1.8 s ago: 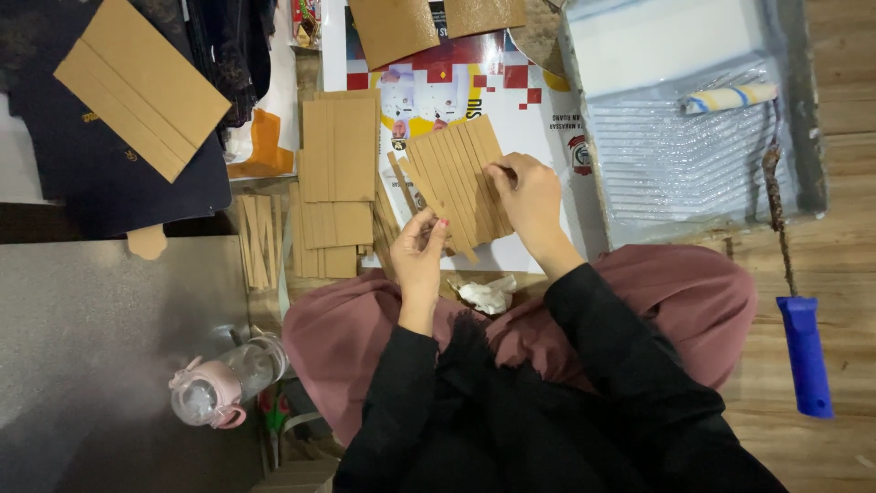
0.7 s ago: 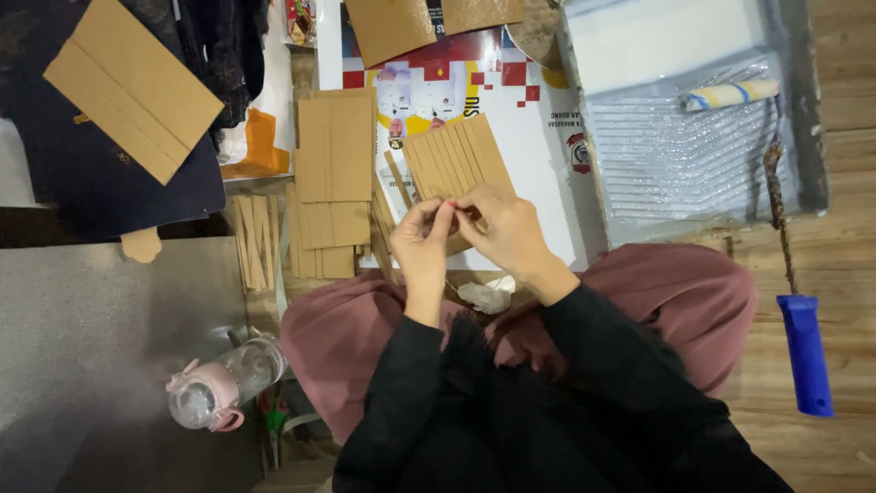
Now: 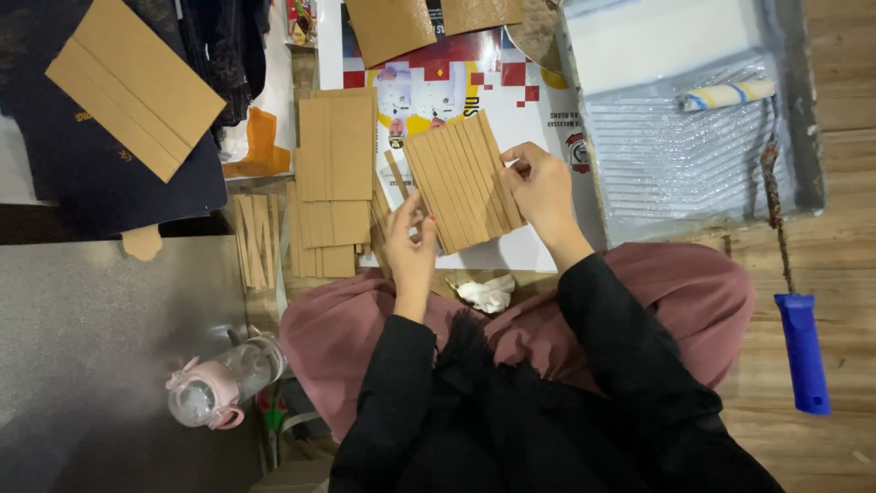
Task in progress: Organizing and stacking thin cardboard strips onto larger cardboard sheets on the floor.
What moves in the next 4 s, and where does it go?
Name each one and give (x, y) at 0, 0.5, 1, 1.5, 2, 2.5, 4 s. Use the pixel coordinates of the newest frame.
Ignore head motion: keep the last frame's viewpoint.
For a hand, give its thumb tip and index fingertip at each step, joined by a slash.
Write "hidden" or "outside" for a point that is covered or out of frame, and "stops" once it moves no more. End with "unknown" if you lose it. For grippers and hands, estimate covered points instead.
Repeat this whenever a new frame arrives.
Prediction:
thin cardboard strip: (400, 182) (400, 182) (400, 182) (400, 182) (400, 182) (400, 182) (396, 203)
left hand: (428, 219)/(415, 191) (441, 225)/(419, 193) (469, 253)/(423, 192) (470, 253)/(416, 195) (481, 248)/(412, 197) (453, 261)/(387, 202) (417, 246)/(416, 239)
right hand: (506, 175)/(506, 162) (501, 177)/(502, 162) (505, 173)/(502, 164) (510, 250)/(514, 177) (506, 240)/(509, 178) (518, 248)/(516, 190) (534, 202)/(530, 189)

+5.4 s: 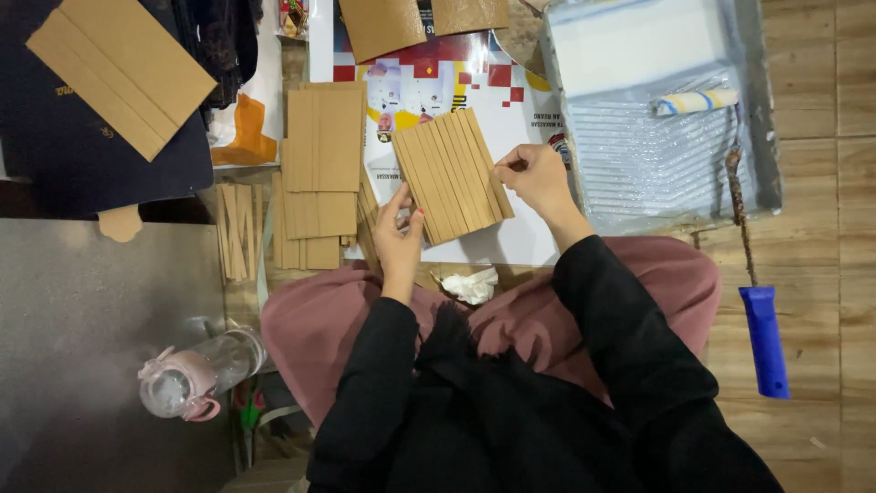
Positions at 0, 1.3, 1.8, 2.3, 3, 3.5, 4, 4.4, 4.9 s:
thin cardboard strip: hidden hidden hidden hidden (448, 172) (504, 128) (489, 159) (483, 161) (492, 161)
left hand: (416, 210)/(403, 184) (417, 216)/(408, 185) (422, 219)/(409, 188) (473, 219)/(453, 174) (486, 234)/(438, 172) (490, 229)/(450, 173) (487, 225)/(454, 174) (487, 226)/(452, 174) (482, 227)/(443, 175)
right hand: (499, 172)/(502, 169) (492, 178)/(497, 172) (489, 178)/(494, 171) (471, 187)/(477, 168) (457, 199)/(467, 192) (511, 160)/(519, 160) (501, 176)/(509, 175) (500, 183)/(506, 183) (503, 183)/(502, 171)

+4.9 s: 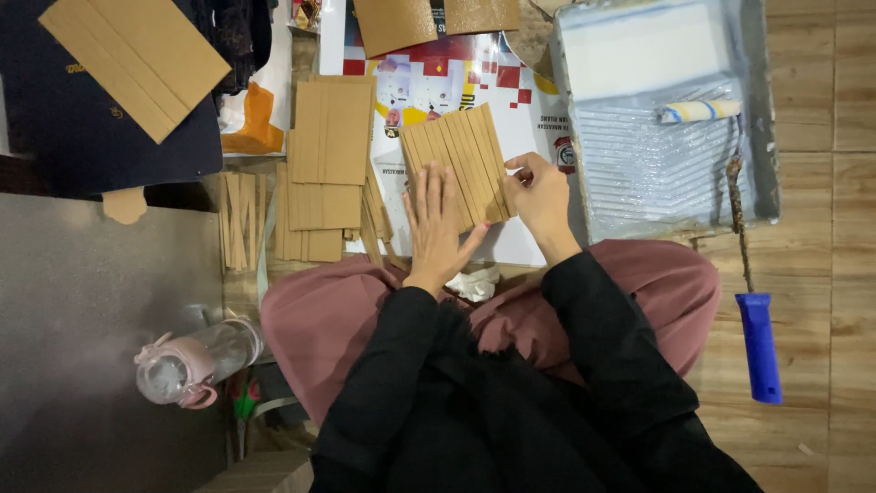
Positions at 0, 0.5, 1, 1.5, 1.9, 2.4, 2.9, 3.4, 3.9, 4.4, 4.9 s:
thin cardboard strip: hidden hidden hidden hidden hidden hidden hidden hidden (383, 202) (386, 202) (419, 242)
small bunch of thin cardboard strips: hidden hidden hidden hidden hidden hidden (372, 205) (370, 213) (381, 211) (387, 211) (412, 243)
left hand: (487, 224)/(451, 170) (465, 215)/(418, 174) (467, 219)/(415, 177) (467, 221)/(417, 179) (467, 222)/(416, 181) (401, 216)/(369, 181) (391, 230)/(374, 232) (381, 242)/(376, 246) (375, 240)/(372, 244) (395, 257)/(392, 255) (439, 297)/(431, 290)
right hand: (510, 181)/(509, 169) (503, 182)/(504, 172) (501, 182)/(502, 172) (501, 182)/(501, 170) (499, 182)/(501, 170) (543, 159)/(541, 154) (462, 238)/(458, 233) (465, 248)/(462, 245) (466, 250)/(462, 245) (455, 252)/(451, 246) (430, 274)/(435, 283)

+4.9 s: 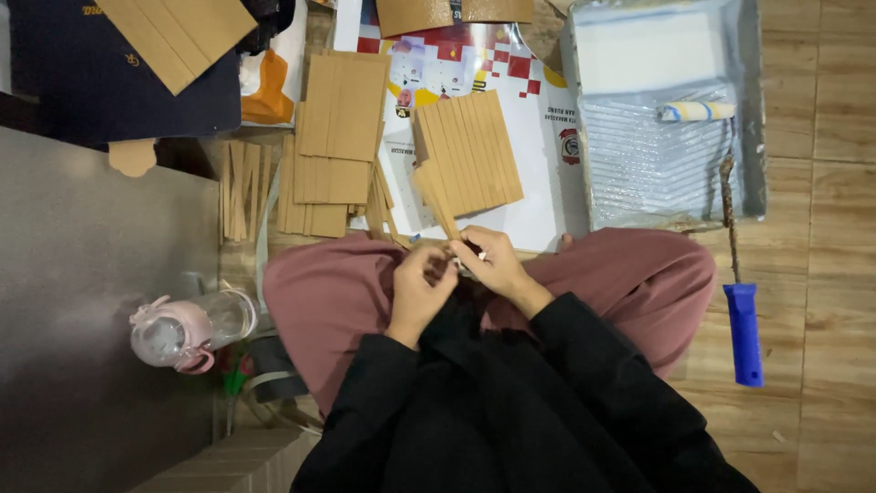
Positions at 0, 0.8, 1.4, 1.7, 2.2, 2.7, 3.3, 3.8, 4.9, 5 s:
thin cardboard strip: (443, 208) (427, 224) (514, 137) stops
small bunch of thin cardboard strips: (437, 208) (410, 231) (397, 228) (396, 216) (401, 211) (401, 213) (421, 180) stops
left hand: (457, 265)/(450, 259) (437, 241)/(435, 256) (400, 229)/(413, 231) (398, 218)/(410, 218) (400, 217)/(413, 216) (407, 216)/(404, 202) (477, 218)/(426, 163) (481, 209)/(434, 152) (464, 104)/(470, 104) (465, 102)/(472, 104)
right hand: (451, 241)/(455, 251) (443, 252)/(450, 247) (515, 172)/(519, 166) (520, 163)/(523, 155) (518, 164)/(522, 156) (520, 166)/(522, 157) (509, 209)/(522, 143) (504, 209)/(520, 145) (491, 213)/(526, 134) (491, 213)/(526, 135)

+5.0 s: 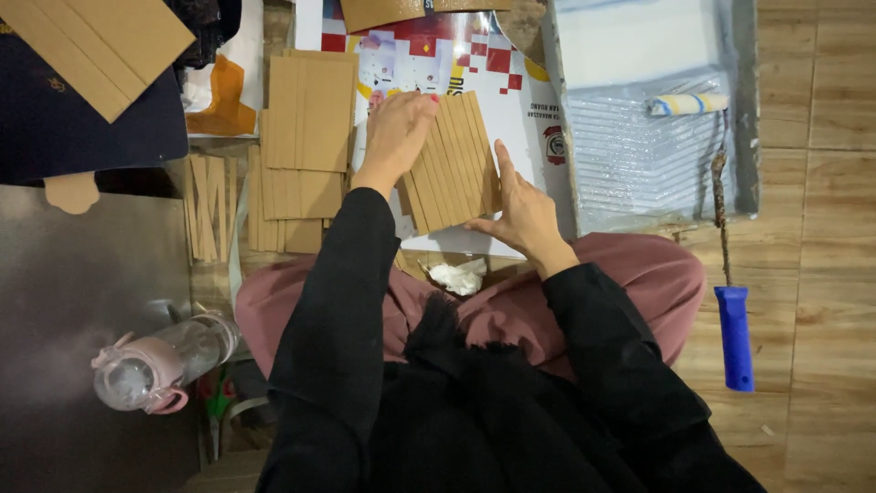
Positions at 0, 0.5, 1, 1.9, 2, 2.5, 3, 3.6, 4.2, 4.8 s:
cardboard sheet covered with thin strips: (448, 163) (448, 163) (448, 163) (448, 163) (448, 163) (448, 163) (448, 163) (441, 164) (441, 163) (430, 179)
left hand: (432, 107)/(441, 107) (443, 199)/(401, 111) (394, 116)/(405, 101) (401, 115)/(392, 89) (385, 126)/(367, 89) (400, 174)/(382, 142) (392, 176)/(377, 145) (395, 202)/(402, 186) (397, 194)/(394, 191) (395, 222)/(393, 213)
right hand: (467, 226)/(500, 141) (471, 236)/(500, 146) (455, 242)/(477, 151) (440, 248)/(452, 154) (438, 242)/(467, 144) (473, 170)/(488, 129) (486, 162)/(503, 127) (506, 161)/(492, 155) (499, 165)/(492, 155) (491, 181)/(483, 172)

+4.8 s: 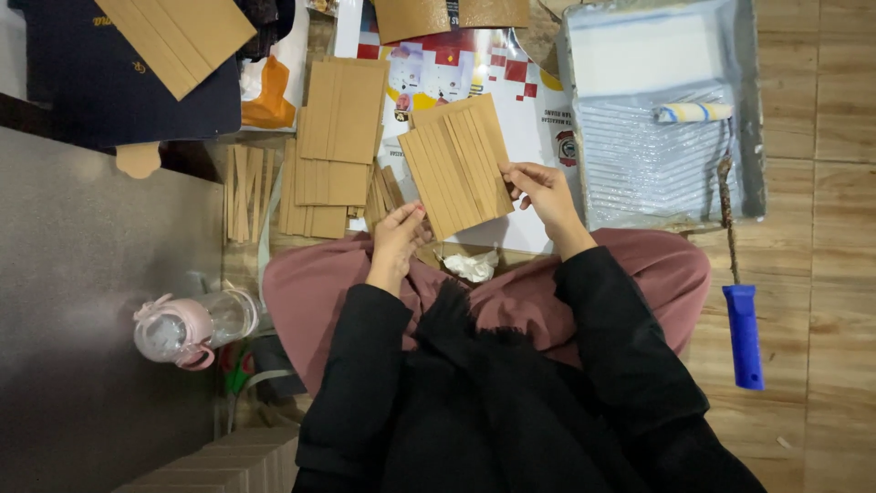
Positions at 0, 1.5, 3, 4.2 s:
cardboard sheet covered with thin strips: (456, 173) (369, 173) (364, 43) (290, 30)
cardboard sheet with a few strips: (174, 26) (174, 26) (176, 9) (29, 10)
left hand: (420, 213)/(418, 206) (286, 211)/(288, 195) (248, 63)/(235, 44) (90, 68)/(89, 55)
right hand: (513, 173)/(505, 166) (444, 200)/(435, 188) (454, 90)/(445, 74) (391, 74)/(385, 64)

